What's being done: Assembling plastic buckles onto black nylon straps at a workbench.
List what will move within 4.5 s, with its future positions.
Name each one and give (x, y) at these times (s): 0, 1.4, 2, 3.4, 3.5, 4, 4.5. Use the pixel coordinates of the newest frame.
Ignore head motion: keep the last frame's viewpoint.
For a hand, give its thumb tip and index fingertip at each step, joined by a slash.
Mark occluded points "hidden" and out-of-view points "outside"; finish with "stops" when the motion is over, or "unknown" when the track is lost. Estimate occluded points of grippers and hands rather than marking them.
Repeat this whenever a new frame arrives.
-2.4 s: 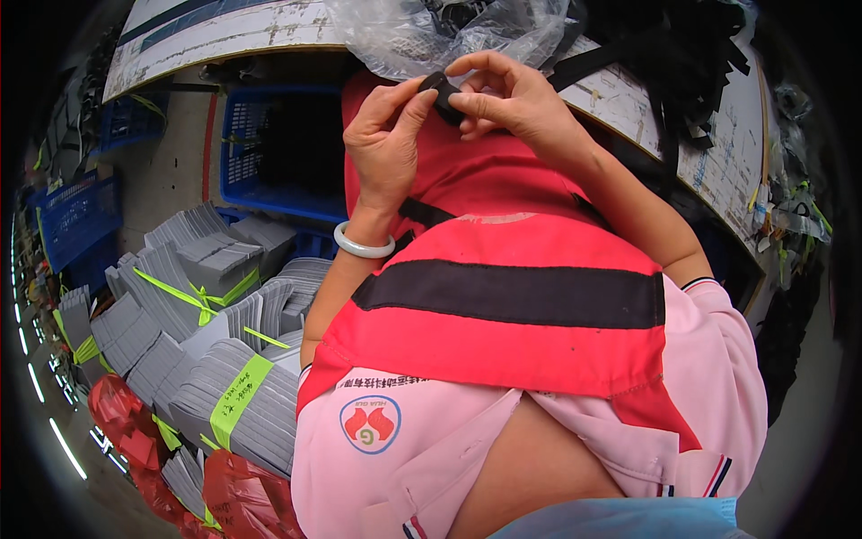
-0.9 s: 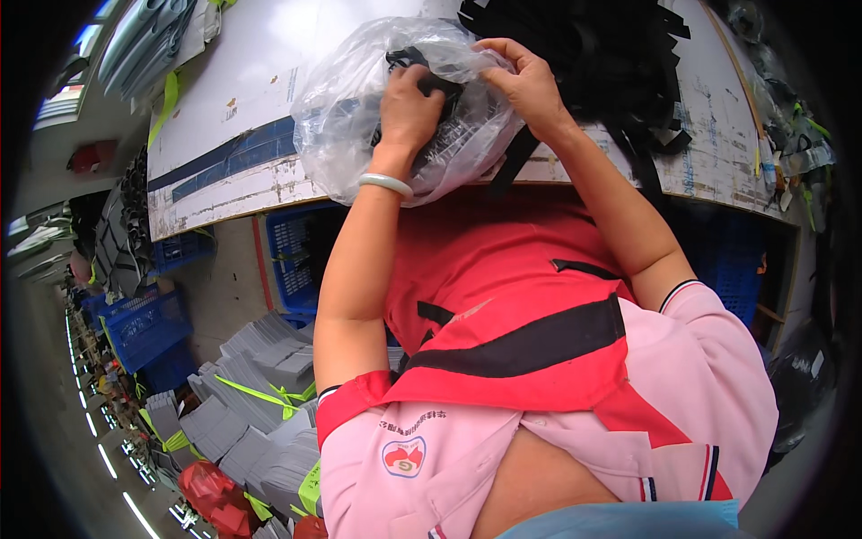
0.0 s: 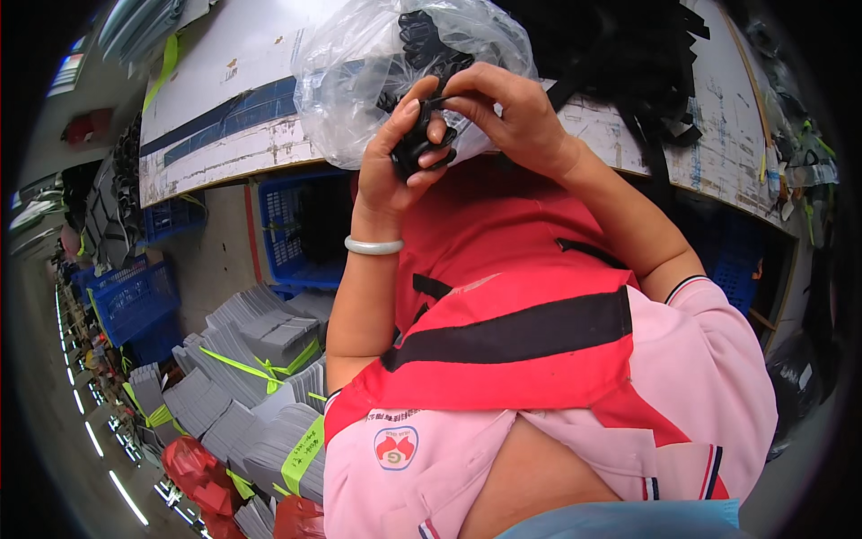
handful of black plastic buckles: (419, 141) (454, 205) (456, 211) (421, 201) (429, 208) (438, 221) (437, 225)
black nylon strap: (562, 92) (514, 135) (526, 146) (517, 211) (519, 214) (475, 198) (458, 179)
left hand: (399, 103)/(429, 88) (460, 188)/(464, 180) (467, 193)/(470, 188) (452, 187)/(447, 175) (457, 191)/(451, 180) (437, 182)/(449, 168) (436, 186)/(449, 176)
right hand: (455, 98)/(450, 86) (543, 131)/(539, 109) (551, 137)/(541, 120) (469, 170)/(467, 169) (465, 166)/(461, 162) (462, 179)/(455, 172) (468, 179)/(459, 168)

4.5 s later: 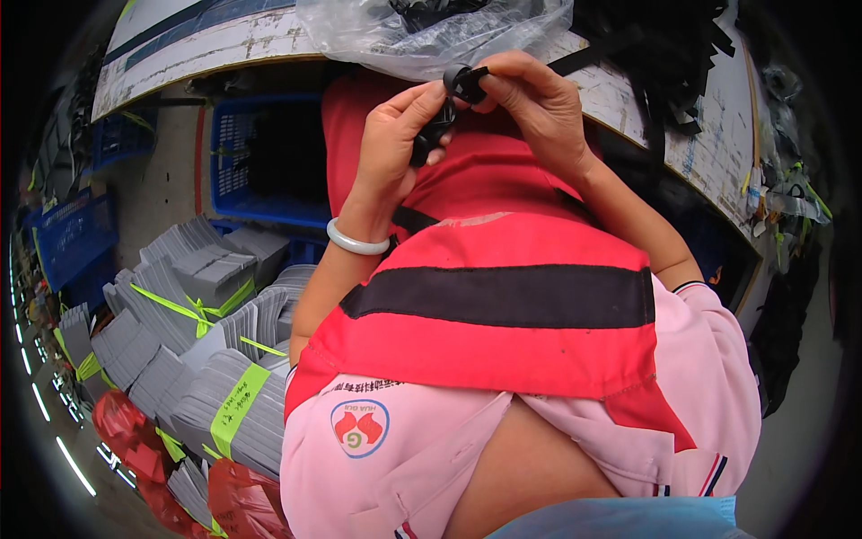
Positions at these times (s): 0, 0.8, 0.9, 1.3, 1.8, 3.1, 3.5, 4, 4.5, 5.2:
handful of black plastic buckles: (430, 137) (406, 120) (399, 127) (328, 178) (239, 217) (401, 137) (397, 133) (414, 152) (401, 140) (397, 141)
black nylon strap: (471, 88) (463, 110) (463, 120) (394, 176) hidden hidden hidden hidden hidden hidden
black nylon strap: (576, 61) (576, 61) (576, 61) (576, 61) (576, 61) (469, 131) (465, 136) (442, 116) (450, 134) (446, 135)
black plastic buckle: (457, 81) (450, 90) (446, 97) (379, 153) hidden hidden hidden hidden hidden hidden
left hand: (441, 92)/(455, 87) (444, 107)/(442, 93) (438, 113)/(438, 98) (372, 164)/(372, 149) (224, 187)/(232, 175) (427, 121)/(426, 103) (425, 114)/(422, 96) (420, 111)/(428, 104) (421, 110)/(422, 101) (417, 111)/(421, 104)
right hand: (484, 89)/(476, 75) (473, 84)/(466, 83) (470, 88)/(465, 102) (406, 114)/(412, 135) (397, 127)/(400, 133) (452, 106)/(455, 125) (448, 84)/(437, 94) (448, 109)/(444, 97) (454, 122)/(462, 116) (442, 120)/(450, 107)

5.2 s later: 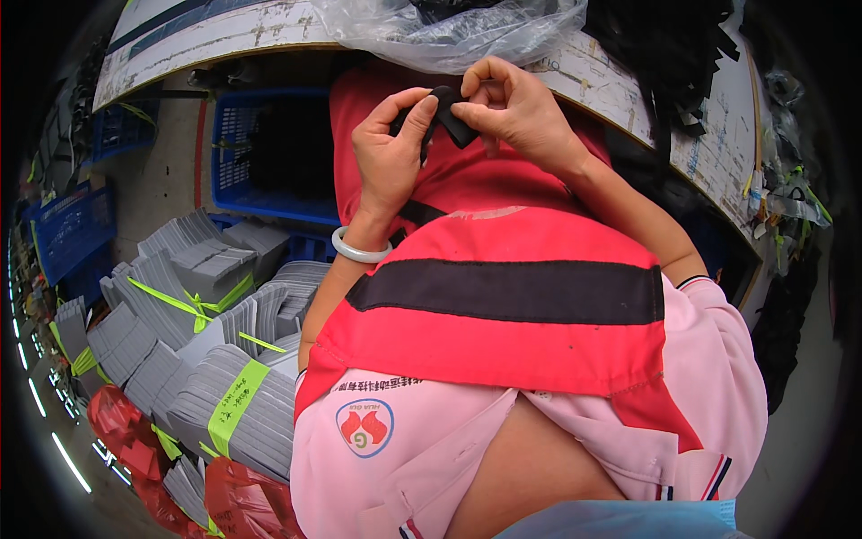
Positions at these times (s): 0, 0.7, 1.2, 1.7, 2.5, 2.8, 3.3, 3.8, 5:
handful of black plastic buckles: (409, 131) (234, 205) (372, 125) (398, 142) (457, 140) (464, 129) (474, 126) (474, 126) (482, 134)
black nylon strap: (459, 127) (334, 120) hidden hidden hidden hidden hidden hidden hidden
black plastic buckle: hidden hidden hidden hidden (488, 120) (484, 109) (491, 103) (495, 106) (505, 114)
left hand: (431, 102)/(435, 95) (225, 173)/(217, 155) (350, 95)/(371, 65) (395, 111)/(416, 76) (465, 115)/(481, 116) (474, 105)/(483, 121) (476, 89)/(493, 114) (481, 94)/(494, 115) (489, 105)/(500, 122)
right hand: (457, 111)/(464, 99) (428, 111)/(432, 121) (653, 463)/(593, 466) (470, 142)/(462, 149) (502, 121)/(504, 128) (571, 89)/(568, 83) (653, 109)/(655, 100) (643, 105)/(661, 99) (631, 77)/(639, 71)

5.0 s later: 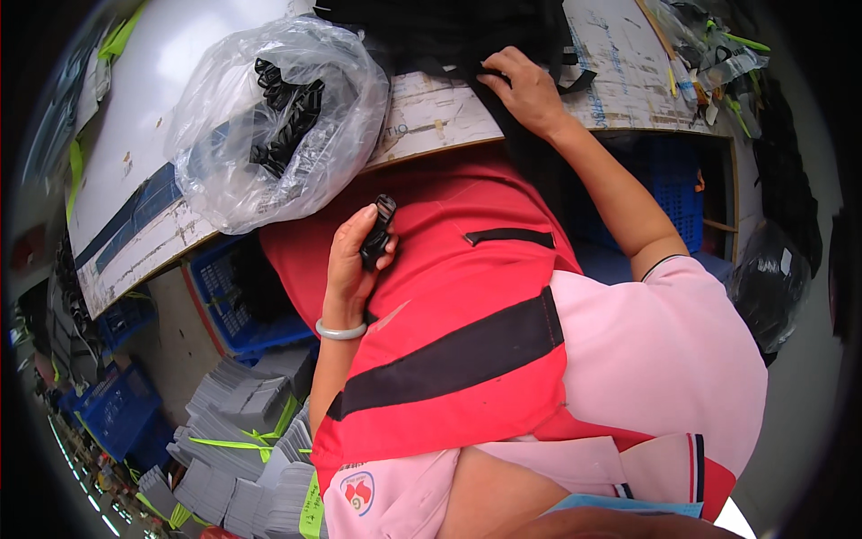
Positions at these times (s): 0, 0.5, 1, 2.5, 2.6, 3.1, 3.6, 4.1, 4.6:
handful of black plastic buckles: (376, 236) (359, 234) (338, 260) (305, 262) (303, 263) (323, 267) (315, 272) (234, 366) (324, 297)
black nylon strap: (519, 135) (471, 167) (412, 231) (337, 231) (359, 249) (374, 244) (373, 248) (280, 318) hidden
black nylon strap: hidden (487, 219) (385, 249) (379, 253) (385, 243) (391, 237) (397, 232) (366, 252) (363, 267)
black plastic buckle: (385, 206) (361, 191) (324, 198) (309, 210) (311, 217) (309, 221) (319, 218) (242, 313) hidden
left hand: (367, 209)/(386, 214) (348, 201)/(367, 194) (320, 218)/(321, 203) (309, 231)/(298, 217) (316, 235)/(300, 214) (302, 230)/(308, 218) (314, 239)/(309, 229) (218, 348)/(208, 340) (324, 266)/(299, 243)
right hand: (483, 77)/(488, 64) (414, 125)/(420, 118) (347, 211)/(352, 218) (301, 209)/(309, 216) (304, 216)/(304, 214) (320, 235)/(311, 224) (322, 214)/(326, 215) (304, 218)/(310, 226) (303, 255)/(314, 251)

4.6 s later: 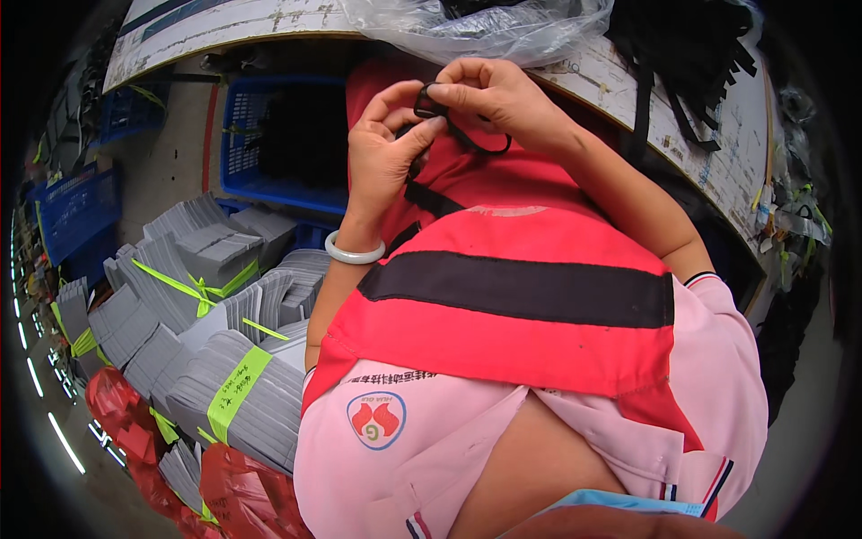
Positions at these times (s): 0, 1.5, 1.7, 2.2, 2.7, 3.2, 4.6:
handful of black plastic buckles: (411, 155) (411, 130) (411, 127) (424, 152) (426, 144) (259, 172) (436, 140)
black nylon strap: (485, 148) (469, 117) (474, 109) (449, 117) (455, 122) (340, 137) hidden
black plastic buckle: (430, 101) (437, 87) (441, 86) (438, 97) (443, 96) (266, 137) hidden
left hand: (438, 123)/(420, 89) (438, 101)/(433, 87) (436, 107)/(432, 90) (432, 105)/(444, 101) (435, 101)/(436, 91) (256, 151)/(240, 138) (435, 102)/(455, 112)
right hand: (434, 96)/(440, 102) (473, 93)/(459, 106) (477, 84)/(462, 99) (460, 103)/(454, 97) (460, 114)/(475, 126) (445, 66)/(443, 78) (666, 81)/(676, 73)

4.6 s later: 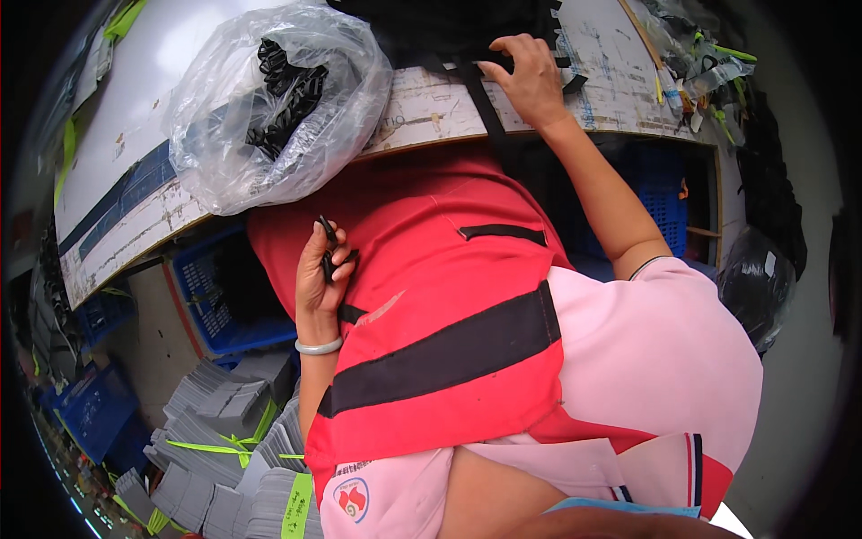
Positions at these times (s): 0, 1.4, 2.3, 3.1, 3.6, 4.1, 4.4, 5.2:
handful of black plastic buckles: (329, 256) (307, 242) (297, 248) (260, 333) (244, 358) (232, 380) (226, 392) (308, 275)
black nylon strap: (501, 62) (389, 215) (344, 220) (298, 266) (295, 310) (302, 291) (260, 320) hidden
black plastic buckle: (325, 226) (303, 202) (309, 208) (287, 298) (278, 295) (283, 281) (192, 336) hidden
left hand: (311, 226)/(330, 224) (319, 212)/(306, 204) (312, 214)/(308, 206) (283, 305)/(279, 295) (275, 300)/(269, 292) (282, 292)/(276, 284) (199, 362)/(188, 351) (301, 244)/(309, 228)
right hand: (490, 61)/(494, 47) (321, 185)/(320, 195) (330, 214)/(358, 219) (295, 242)/(305, 250) (273, 288)/(303, 287) (284, 271)/(292, 276) (280, 213)/(286, 218) (333, 240)/(341, 243)

